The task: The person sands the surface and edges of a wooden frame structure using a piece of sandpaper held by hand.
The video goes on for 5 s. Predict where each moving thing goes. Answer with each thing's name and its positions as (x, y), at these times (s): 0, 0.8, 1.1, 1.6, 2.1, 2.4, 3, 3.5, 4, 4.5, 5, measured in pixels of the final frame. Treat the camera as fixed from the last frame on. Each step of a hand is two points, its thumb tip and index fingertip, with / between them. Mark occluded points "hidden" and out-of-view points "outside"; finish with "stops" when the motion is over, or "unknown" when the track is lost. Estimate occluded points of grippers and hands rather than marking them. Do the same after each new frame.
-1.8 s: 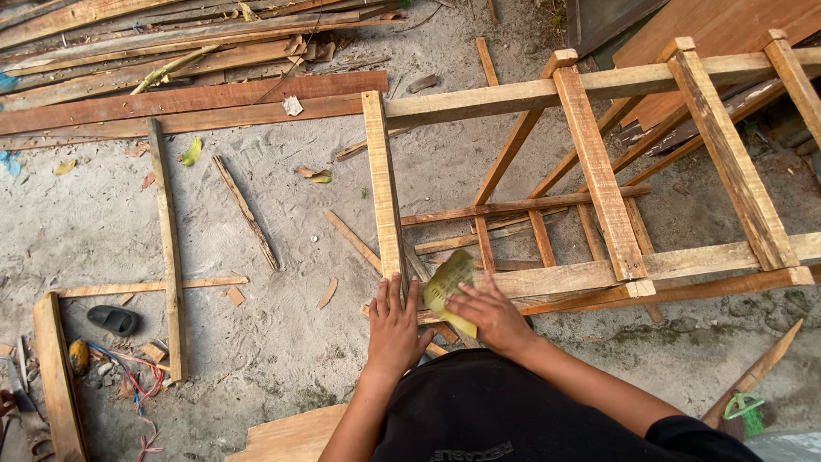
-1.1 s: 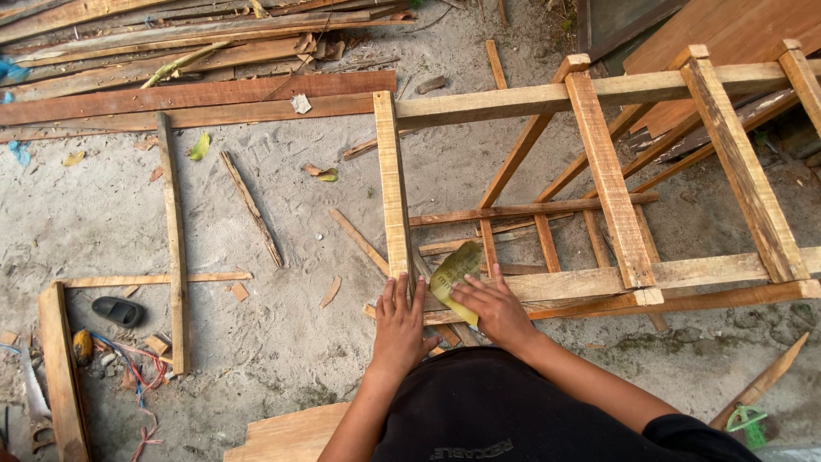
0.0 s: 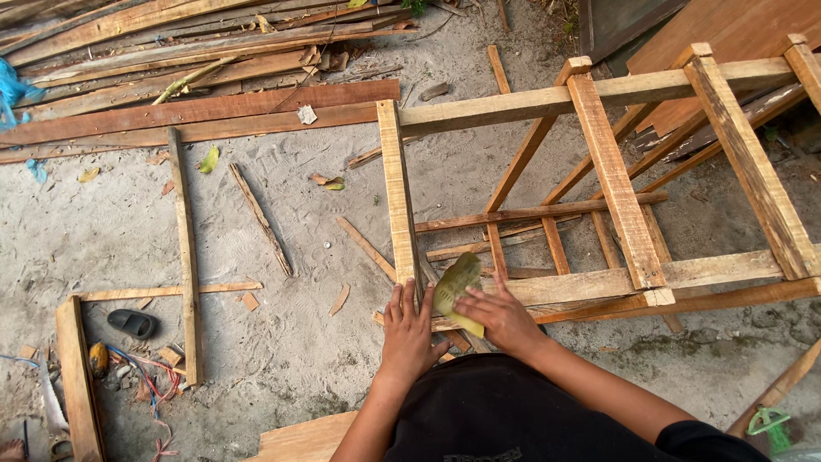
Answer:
yellow-green sandpaper sheet: (459, 291) (463, 297) (466, 298) (479, 278) (466, 296) (465, 302) (470, 297) (484, 274) (456, 304) (462, 289) (458, 285)
right hand: (483, 305)/(453, 304) (490, 309)/(461, 308) (492, 310)/(464, 309) (491, 309)/(471, 302) (489, 313)/(467, 305) (487, 316)/(466, 311) (491, 310)/(471, 303) (497, 305)/(479, 294) (483, 319)/(459, 311) (485, 315)/(465, 304) (475, 312)/(451, 309)

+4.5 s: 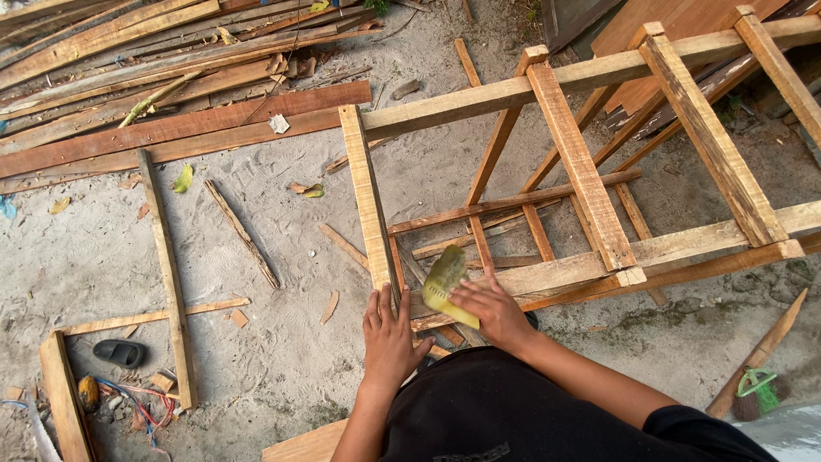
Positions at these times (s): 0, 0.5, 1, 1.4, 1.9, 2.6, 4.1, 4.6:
yellow-green sandpaper sheet: (446, 285) (442, 282) (439, 289) (442, 288) (481, 271) (541, 269) (581, 258) (581, 262)
left hand: (432, 340)/(403, 288) (432, 345)/(405, 287) (432, 349)/(407, 286) (431, 352)/(407, 288) (430, 357)/(407, 291) (431, 356)/(415, 299) (422, 332)/(427, 294) (435, 346)/(434, 303)
right hand: (471, 308)/(451, 300) (461, 307)/(437, 306) (454, 309)/(433, 311) (456, 305)/(435, 306) (488, 298)/(470, 296) (559, 286)/(539, 273) (583, 278)/(573, 268) (580, 294)/(565, 275)

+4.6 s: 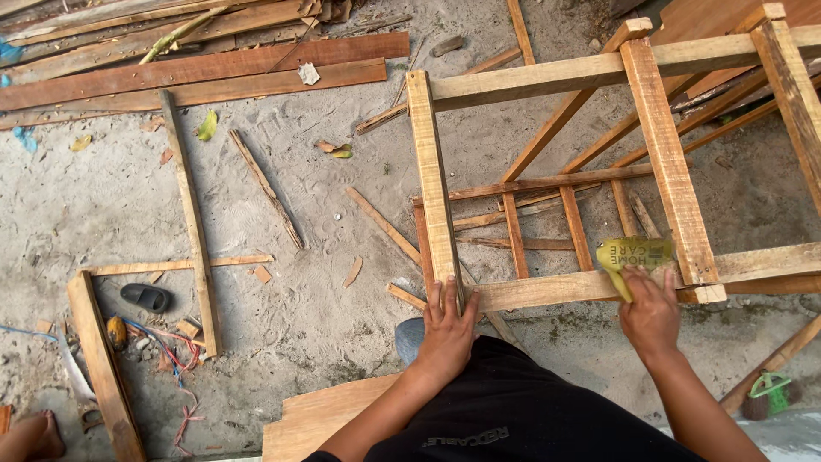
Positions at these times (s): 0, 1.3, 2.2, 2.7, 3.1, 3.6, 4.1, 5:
yellow-green sandpaper sheet: (632, 259) (566, 303) (523, 303) (490, 338) (438, 310) (454, 331) (451, 303) (463, 350)
left hand: (472, 329)/(476, 287) (433, 324)/(444, 261) (410, 312)/(430, 257) (386, 263)/(418, 238) (391, 235)/(423, 218) (396, 232)/(428, 216) (396, 227)/(431, 212) (404, 197)/(434, 183)
right hand: (625, 292)/(613, 270) (553, 319)/(550, 311) (492, 325)/(493, 312) (468, 363)/(479, 341) (413, 313)/(424, 308) (432, 310)/(453, 296) (425, 286)/(444, 275) (443, 313)/(459, 304)

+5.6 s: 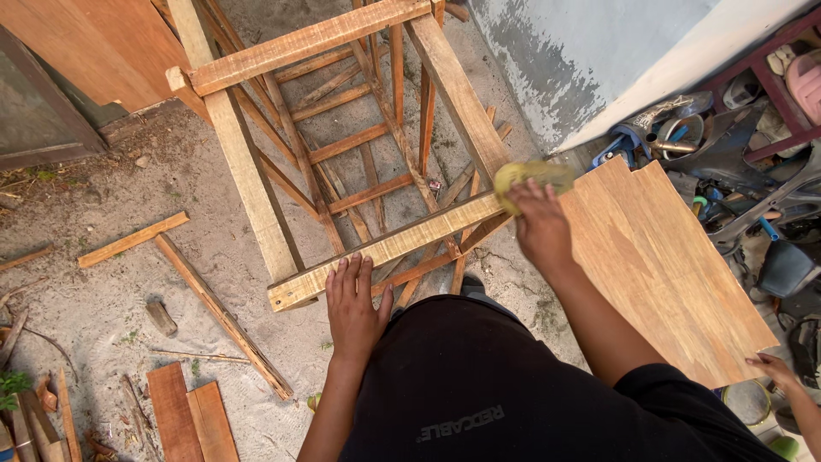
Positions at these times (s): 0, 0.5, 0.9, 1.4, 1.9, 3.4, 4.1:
yellow-green sandpaper sheet: (530, 182) (488, 206) (479, 212) (512, 190) (471, 208) (419, 233) (402, 240)
left hand: (389, 284)/(367, 259) (387, 284)/(366, 260) (389, 286)/(364, 261) (406, 278)/(384, 252) (414, 284)/(383, 243) (421, 256)/(433, 224) (413, 260)/(418, 230)
right hand: (506, 209)/(499, 199) (493, 228)/(479, 213) (485, 230)/(469, 218) (491, 224)/(476, 208) (472, 234)/(457, 218) (502, 233)/(507, 187) (498, 231)/(504, 186)

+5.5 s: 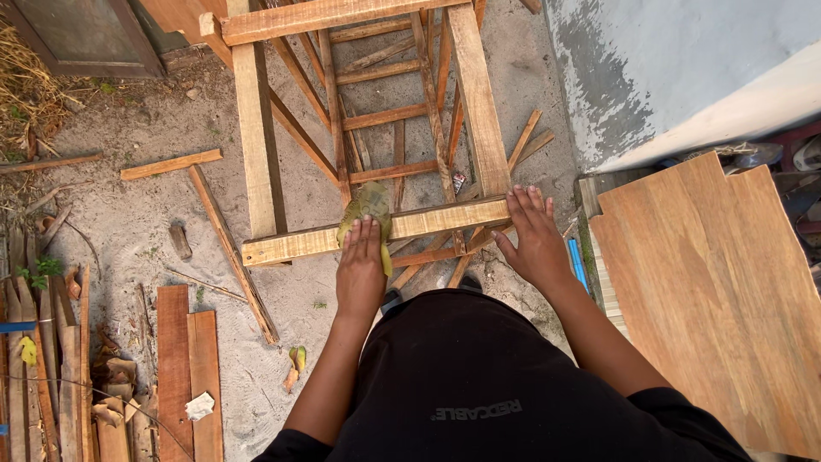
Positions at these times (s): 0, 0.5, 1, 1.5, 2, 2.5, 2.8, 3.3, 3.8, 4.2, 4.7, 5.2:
yellow-green sandpaper sheet: (367, 222) (373, 219) (404, 224) (415, 233) (386, 231) (344, 229) (364, 234) (333, 229) (308, 231) (313, 236) (313, 234) (329, 234)
left hand: (376, 247)/(386, 216) (377, 247)/(393, 216) (396, 249)/(410, 223) (390, 258)/(408, 232) (377, 259)/(393, 229) (358, 256)/(363, 227) (359, 262)/(370, 231) (341, 259)/(347, 230) (318, 256)/(320, 232) (325, 263)/(326, 240) (314, 262)/(320, 235) (333, 261)/(335, 237)
right hand: (491, 233)/(509, 190) (494, 233)/(512, 190) (498, 232)/(515, 191) (498, 232)/(516, 192) (498, 230)/(515, 191) (497, 229)/(515, 189) (497, 227)/(515, 189) (499, 227)/(517, 188) (502, 227)/(519, 189) stops

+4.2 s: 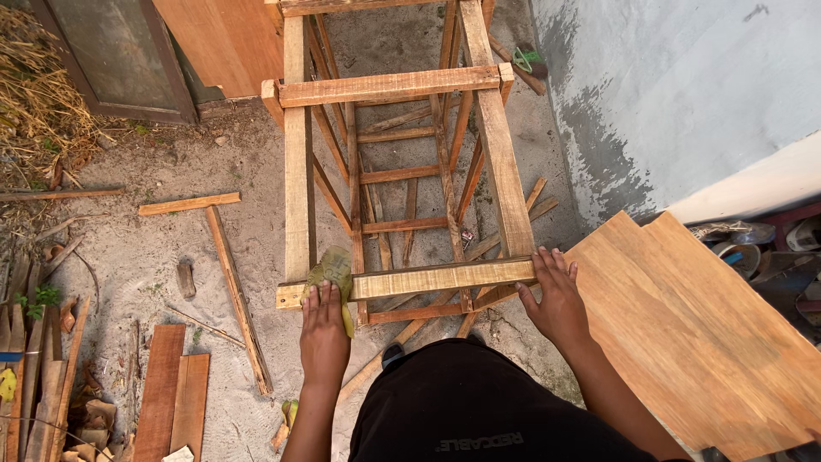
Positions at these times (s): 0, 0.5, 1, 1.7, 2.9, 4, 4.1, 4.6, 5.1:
yellow-green sandpaper sheet: (331, 282) (331, 281) (346, 282) (322, 285) (325, 287) (339, 293) (318, 285) stops
left hand: (340, 311)/(343, 287) (329, 309)/(338, 282) (348, 309)/(353, 285) (328, 313)/(335, 287) (321, 313)/(331, 288) (322, 315)/(336, 294) (315, 313)/(326, 290) (318, 321)/(328, 293) (313, 316)/(324, 293)
right hand: (517, 286)/(535, 252) (519, 284)/(535, 250) (521, 283)/(539, 250) (525, 282)/(543, 249) (533, 282)/(549, 247) (537, 282)/(555, 247) (538, 281)/(556, 246) (543, 282)/(559, 246) (545, 284)/(562, 250)

